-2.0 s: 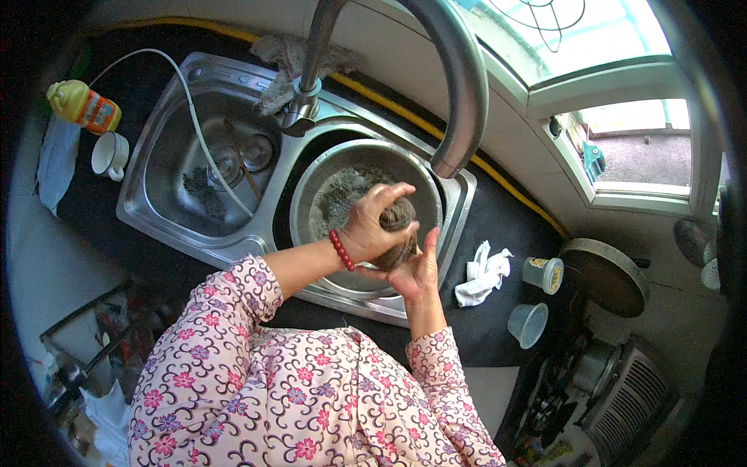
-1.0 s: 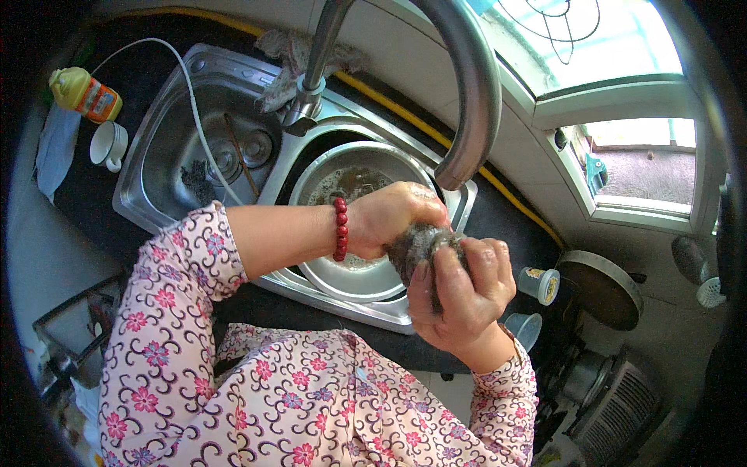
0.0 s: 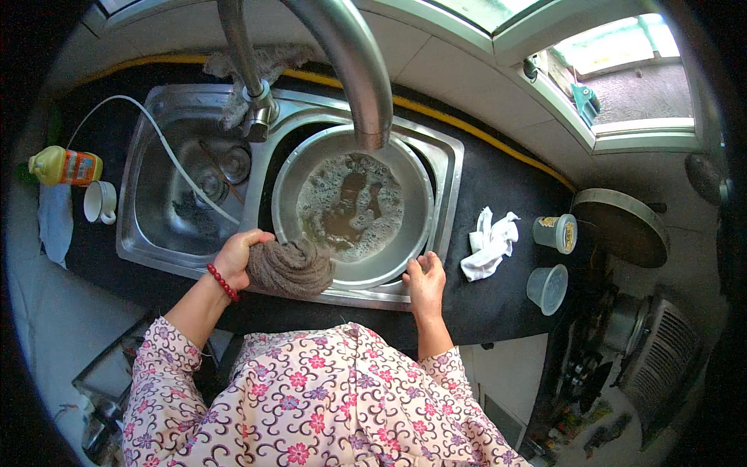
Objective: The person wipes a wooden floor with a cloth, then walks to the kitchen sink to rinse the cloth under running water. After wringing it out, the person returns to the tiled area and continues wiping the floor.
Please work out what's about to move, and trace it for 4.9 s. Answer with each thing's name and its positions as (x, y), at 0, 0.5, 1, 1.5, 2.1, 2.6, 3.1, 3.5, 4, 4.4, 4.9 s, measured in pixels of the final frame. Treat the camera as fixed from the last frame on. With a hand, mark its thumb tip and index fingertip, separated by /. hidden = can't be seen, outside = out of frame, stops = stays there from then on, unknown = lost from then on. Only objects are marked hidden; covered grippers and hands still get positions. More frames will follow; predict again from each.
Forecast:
brown cloth: (291, 267) (314, 275) (376, 273) (407, 283) (331, 276) (312, 265) (307, 259) (370, 214) (367, 242) (363, 248) (350, 217)
round steel basin: (353, 207) (373, 218) (420, 208) (440, 208) (393, 200) (363, 202) stops
left hand: (268, 233)/(275, 239) (296, 239)/(307, 249) (364, 246)/(379, 260) (400, 254)/(415, 271) (315, 236)/(325, 248) (293, 227)/(304, 238) (277, 216)/(295, 227) (288, 143)/(283, 111) (270, 152)/(274, 137) (359, 224)/(349, 213) (342, 213)/(353, 199)
right hand: (410, 258)/(428, 248) (428, 254)/(433, 235) (476, 216)/(481, 214) (473, 219)/(482, 204) (456, 236)/(464, 230) (417, 240)/(425, 244) (341, 297)/(364, 225) (400, 228)/(388, 221) (397, 244)/(384, 239) (399, 246)/(382, 241) (370, 240)/(379, 223)

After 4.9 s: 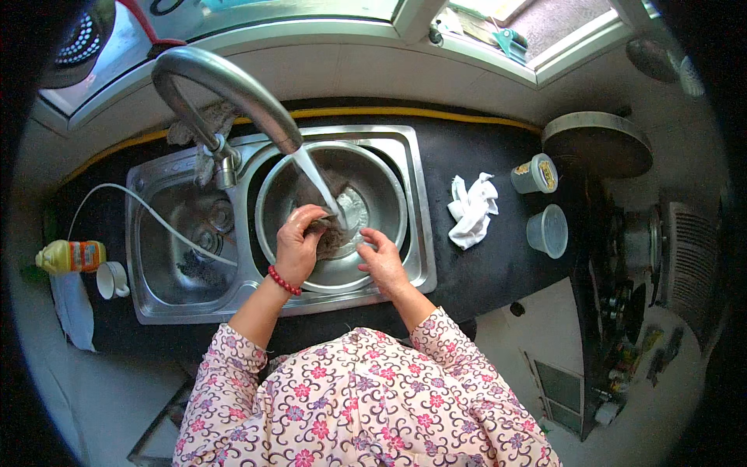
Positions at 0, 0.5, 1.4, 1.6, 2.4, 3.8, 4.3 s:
brown cloth: (326, 230) (328, 239) (336, 206) (335, 237) (324, 246) (341, 229) (361, 239)
left hand: (319, 229)/(323, 213) (325, 255)/(329, 233) (336, 230)/(319, 191) (342, 221)/(339, 205) (325, 217)/(309, 180) (309, 251)/(306, 232) (377, 237)/(386, 234)
right hand: (355, 246)/(361, 229) (326, 243)/(331, 215) (358, 212)/(371, 212) (366, 202)/(364, 217) (348, 220)/(358, 216) (351, 270)/(347, 266) (355, 240)/(341, 239)

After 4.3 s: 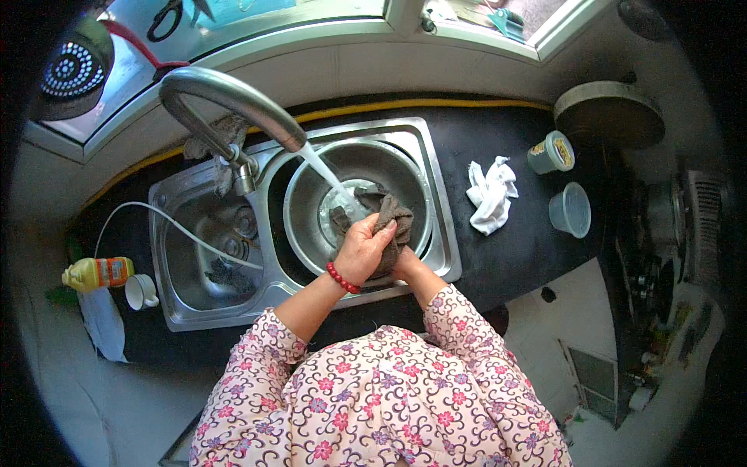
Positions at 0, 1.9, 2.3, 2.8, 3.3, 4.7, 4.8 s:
brown cloth: (381, 228) (356, 227) (372, 188) (363, 200) (362, 218) (375, 218) (367, 221)
left hand: (395, 223)/(403, 220) (323, 250)/(321, 249) (282, 202)/(284, 193) (279, 206)/(270, 200) (348, 217)/(338, 192) (396, 193)/(383, 187) (366, 175)/(351, 176)
right hand: (377, 229)/(363, 230) (403, 245)/(396, 227) (484, 144)/(477, 124) (466, 172)/(461, 157) (370, 213)/(390, 190) (389, 188)/(371, 192) (387, 184)/(373, 189)

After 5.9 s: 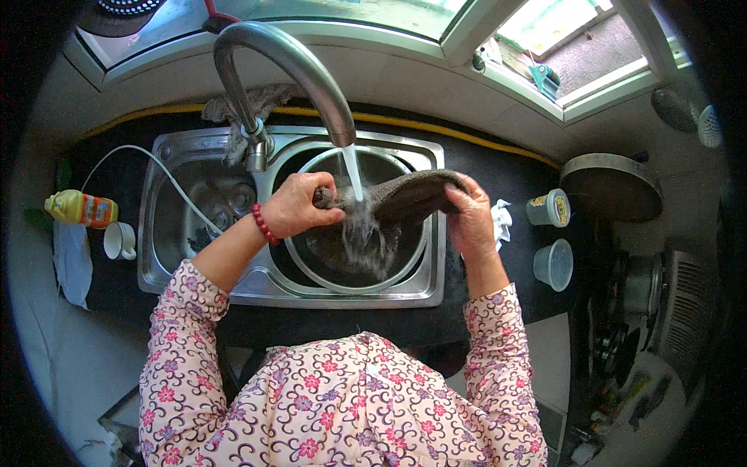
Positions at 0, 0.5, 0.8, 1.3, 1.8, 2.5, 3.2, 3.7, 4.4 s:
brown cloth: (388, 204) (369, 230) (354, 223) (362, 223) (357, 226) (399, 253) (361, 236) (352, 228) (353, 251)
left hand: (344, 216)/(330, 199) (327, 233)/(319, 221) (330, 260)/(333, 242) (342, 229)/(345, 223) (362, 248)/(358, 211) (424, 315)/(456, 295) (324, 204)/(357, 210) (349, 196)/(350, 194) (357, 238)/(349, 221)
right hand: (449, 187)/(444, 173) (418, 226)/(412, 215) (368, 260)/(362, 242) (376, 233)/(380, 228) (368, 237)/(353, 236) (431, 220)/(391, 211) (393, 230)/(365, 223) (342, 264)/(362, 222) (381, 240)/(366, 229)

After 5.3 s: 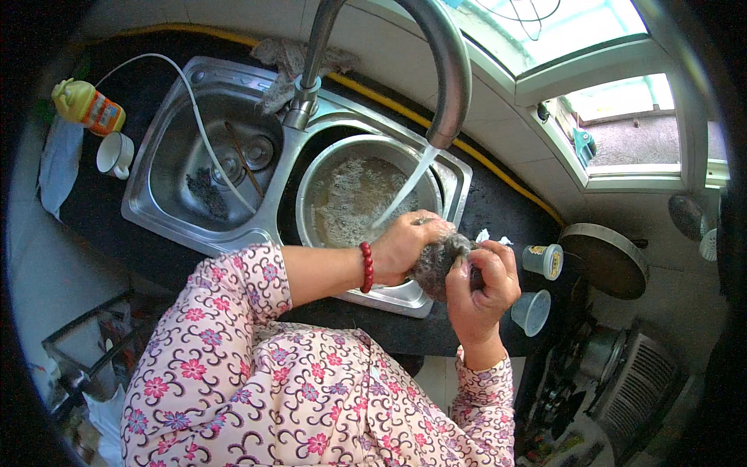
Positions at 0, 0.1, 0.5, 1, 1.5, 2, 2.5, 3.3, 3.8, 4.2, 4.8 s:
brown cloth: (444, 263) (444, 261) (406, 274) (421, 273) (437, 267) (448, 283) (372, 292) (320, 215) (314, 198) (305, 197) (320, 207)
chrome faucet handle: (298, 114) (298, 114) (298, 114) (298, 114) (298, 114) (298, 114) (298, 114) (298, 114) (298, 114) (310, 119) (358, 124)
left hand: (447, 223)/(452, 227) (455, 226)/(461, 233) (433, 266)/(428, 272) (429, 268)/(427, 258) (437, 226)/(446, 233) (472, 252)/(470, 264) (406, 278)/(408, 288) (312, 151)/(327, 175) (313, 132)/(321, 152) (308, 127)/(313, 148) (323, 155)/(327, 166)
right hand: (460, 262)/(468, 259) (456, 266)/(466, 262) (409, 287)/(418, 287) (449, 257)/(437, 250) (452, 266)/(464, 251) (438, 301)/(446, 279) (385, 297)/(387, 282) (357, 213)/(356, 208) (344, 201)/(346, 200) (310, 214)/(329, 205) (333, 217)/(343, 208)

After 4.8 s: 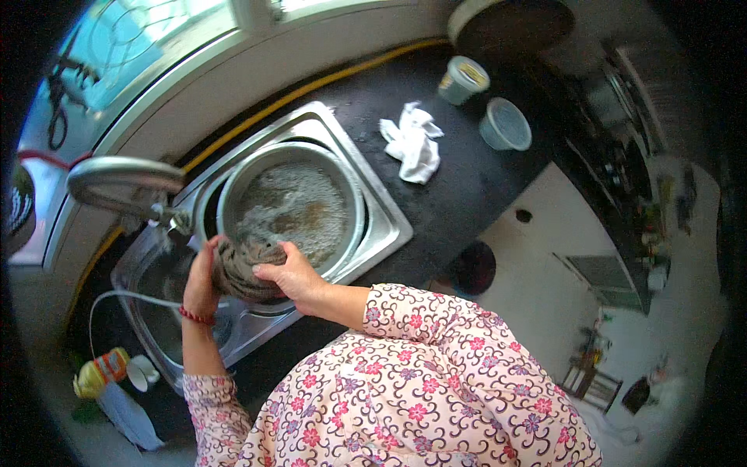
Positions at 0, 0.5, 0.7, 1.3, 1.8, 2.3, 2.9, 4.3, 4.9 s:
brown cloth: (249, 269) (320, 272) (367, 289) (376, 261) (354, 261) (457, 372) (525, 407) outside outside
left hand: (208, 242)/(226, 237) (298, 289)/(302, 228) (326, 284)/(345, 226) (317, 216)/(379, 201) (365, 168)/(351, 193) (428, 356)/(435, 344) (548, 397)/(540, 388) outside outside
right hand: (257, 269)/(267, 246) (361, 258)/(343, 271) (398, 279)/(372, 277) (406, 270)/(397, 257) (376, 286)/(374, 266) (471, 395)/(466, 372) (520, 418)/(519, 404) outside outside

